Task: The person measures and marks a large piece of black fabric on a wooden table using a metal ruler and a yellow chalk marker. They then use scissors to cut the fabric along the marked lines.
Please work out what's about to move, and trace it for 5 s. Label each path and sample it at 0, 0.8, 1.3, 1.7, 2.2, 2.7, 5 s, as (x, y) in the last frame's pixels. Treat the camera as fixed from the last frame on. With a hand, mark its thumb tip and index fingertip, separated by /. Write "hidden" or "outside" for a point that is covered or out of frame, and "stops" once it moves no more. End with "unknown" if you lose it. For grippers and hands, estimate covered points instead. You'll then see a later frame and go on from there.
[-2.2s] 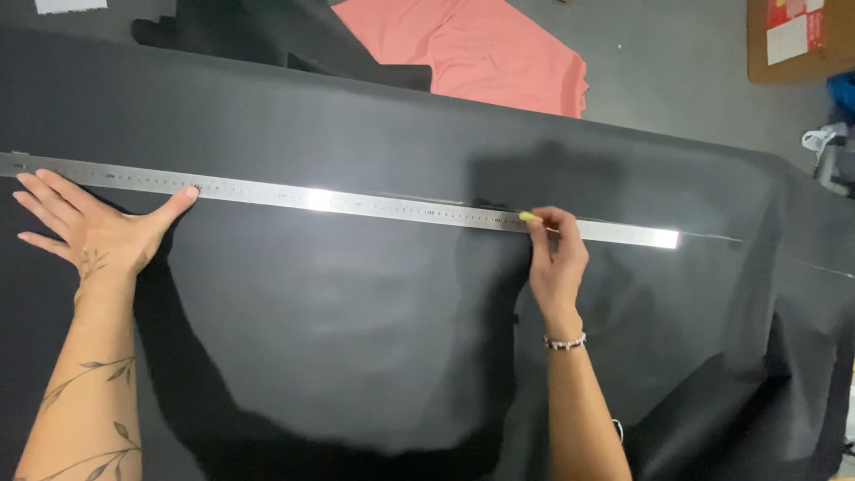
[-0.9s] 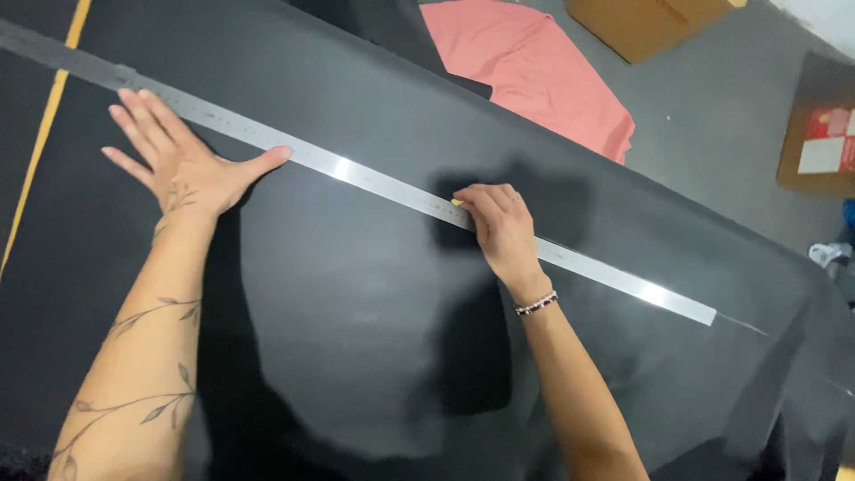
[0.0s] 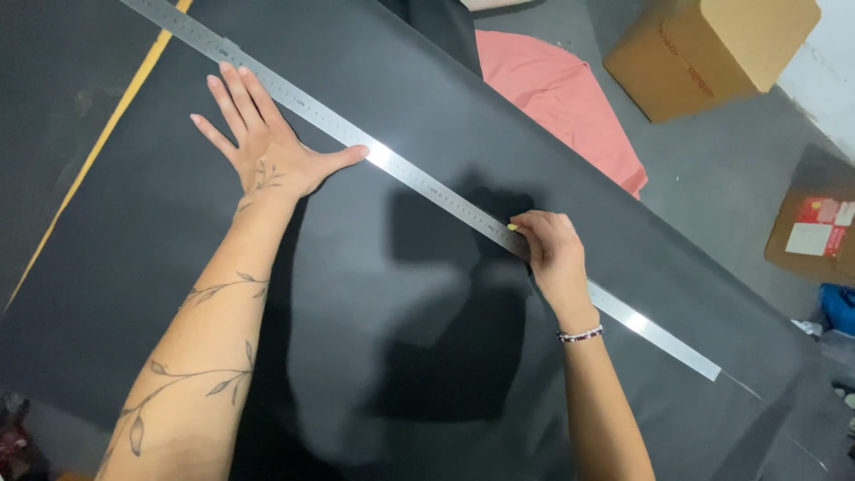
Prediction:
long metal ruler: (381, 156) (375, 153) (375, 154) (381, 154) (342, 138) (460, 211) (486, 330)
yellow chalk: (514, 227) (435, 146) (447, 180) (402, 151) (262, 57) outside hidden
left hand: (372, 153)/(240, 70) (370, 151)/(239, 70) (371, 149)/(241, 70) (375, 146)/(242, 69) (376, 139)/(239, 69) (343, 140)/(242, 70) outside/(475, 467)
right hand: (530, 225)/(512, 224) (444, 144)/(431, 143) (459, 174)/(443, 176) (409, 141)/(394, 145) (268, 45)/(251, 49) outside outside

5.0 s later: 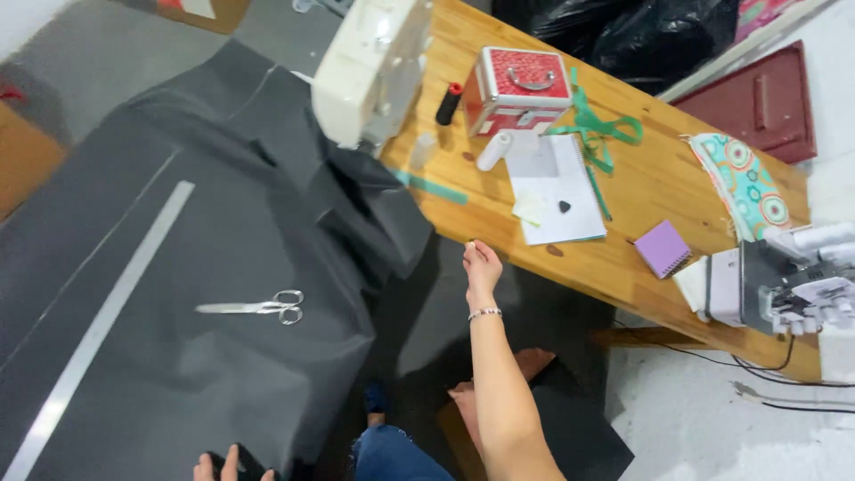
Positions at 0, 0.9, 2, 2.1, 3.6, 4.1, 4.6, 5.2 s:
metal scissors: (259, 307) (266, 320) outside outside outside outside outside outside
large black fabric sheet: (167, 321) (167, 321) (167, 321) (167, 321) outside outside outside outside
left hand: (281, 452)/(245, 435) outside outside outside outside outside outside outside
right hand: (469, 242)/(472, 240) (296, 329)/(284, 322) outside outside outside outside outside outside

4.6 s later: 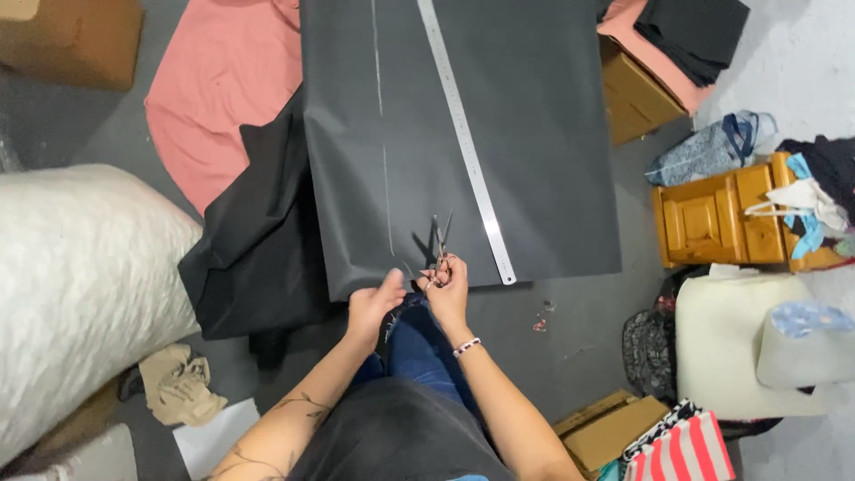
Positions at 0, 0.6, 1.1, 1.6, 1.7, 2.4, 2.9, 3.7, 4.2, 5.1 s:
metal scissors: (441, 249) (420, 351) (401, 334) (399, 321) (398, 322) (397, 302) (396, 288) (393, 265) (394, 250) (392, 240)
large black fabric sheet: (461, 127) (456, 156) (457, 163) (454, 163) (453, 163) (452, 161) (453, 160) (453, 150) stops
left hand: (401, 274)/(396, 288) (389, 289)/(389, 297) (394, 283)/(378, 300) (392, 286)/(381, 301) (392, 287)/(382, 300) (390, 289)/(382, 300) (390, 290)/(383, 300) (373, 290)/(354, 306) (373, 292)/(361, 309) (371, 296)/(366, 313)
right hand: (420, 280)/(440, 274) (413, 379)/(427, 380) (383, 355)/(402, 373) (379, 344)/(403, 364) (378, 347)/(401, 367) (378, 323)/(398, 346) (375, 308)/(395, 334) (375, 287)/(393, 315) (376, 271)/(392, 296) (372, 257)/(388, 282)

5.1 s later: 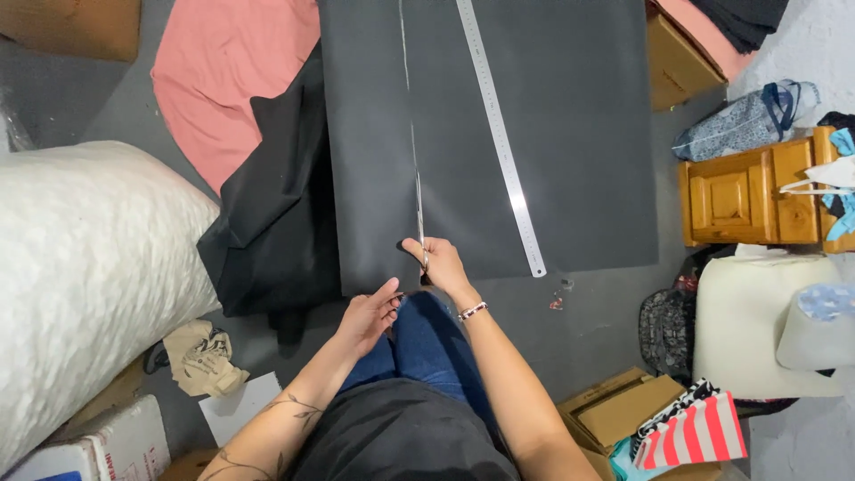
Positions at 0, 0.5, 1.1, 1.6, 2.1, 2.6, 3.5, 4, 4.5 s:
metal scissors: (421, 223) (420, 200) (417, 173) (415, 178) (414, 158) (413, 138) (413, 124) (413, 106) (411, 90)
large black fabric sheet: (488, 123) (491, 117) (493, 99) (495, 83) (492, 75) (492, 71) (492, 61) (492, 52) (493, 40)
left hand: (401, 282)/(396, 298) (401, 282)/(393, 299) (400, 231)/(392, 231) (397, 160)/(384, 128) (402, 172)/(387, 138) (400, 172)/(385, 140) (396, 173)/(387, 127) (400, 165)/(396, 160) (398, 171)/(392, 168)
right hand: (400, 241)/(417, 266) (404, 214)/(415, 240) (404, 188)/(412, 220) (397, 190)/(413, 222) (393, 168)/(409, 205) (393, 150)/(408, 186) (391, 136)/(409, 167) (394, 112)/(408, 146) (393, 93)/(406, 131)

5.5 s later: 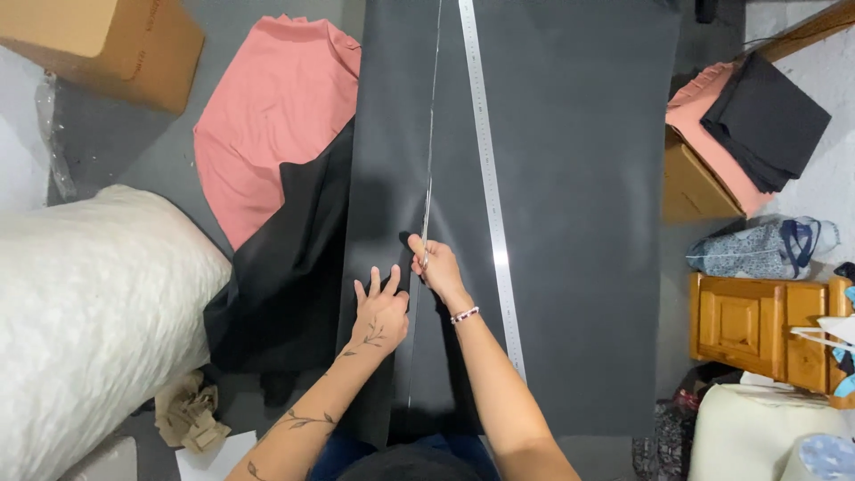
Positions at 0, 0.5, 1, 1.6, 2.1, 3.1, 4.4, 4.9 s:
metal scissors: (426, 224) (427, 211) (428, 194) (428, 177) (429, 160) (430, 132) (434, 98) (436, 82)
large black fabric sheet: (510, 198) (512, 190) (512, 181) (512, 175) (513, 148) (510, 137) (512, 128) (513, 120)
left hand: (402, 310)/(403, 299) (399, 311)/(404, 301) (399, 312)/(402, 302) (411, 261)/(400, 259) (397, 176)/(397, 139) (400, 140)/(398, 138) (406, 154)/(408, 88) (407, 152)/(409, 86)
right hand: (408, 236)/(416, 263) (408, 222)/(417, 248) (410, 206)/(420, 232) (410, 188)/(419, 214) (410, 171)/(420, 200) (409, 137)/(420, 173) (417, 101)/(424, 133) (419, 83)/(427, 117)

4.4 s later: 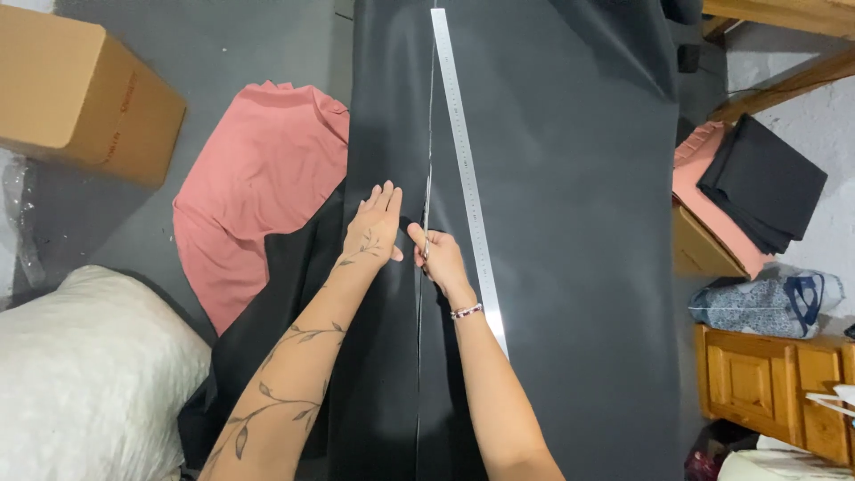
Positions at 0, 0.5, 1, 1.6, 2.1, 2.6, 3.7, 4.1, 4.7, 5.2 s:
long metal ruler: (478, 234) (478, 234) (478, 234) (478, 234) (478, 234) (482, 241) (485, 384) (489, 375) (515, 233) (530, 191)
metal scissors: (426, 218) (427, 201) (429, 184) (429, 167) (429, 160) (505, 295) outside (483, 462) (510, 288) (525, 250)
large black fabric sheet: (510, 234) (512, 226) (515, 223) (512, 220) (513, 224) (510, 248) (503, 403) (507, 389) (499, 322) (505, 294)
left hand: (397, 262)/(397, 194) (398, 262)/(398, 193) (399, 262)/(399, 193) (398, 263)/(397, 194) (398, 263)/(398, 193) (393, 258)/(395, 190) (380, 441)/(380, 372) (390, 461)/(383, 396) (425, 368)/(407, 301) (427, 345)/(405, 274)
right hand: (407, 223)/(416, 255) (409, 204)/(419, 237) (408, 191)/(420, 221) (411, 174)/(421, 206) (407, 170)/(422, 200) (477, 299)/(509, 305) outside (487, 480)/(500, 463) (517, 316)/(526, 301) (525, 277)/(544, 260)

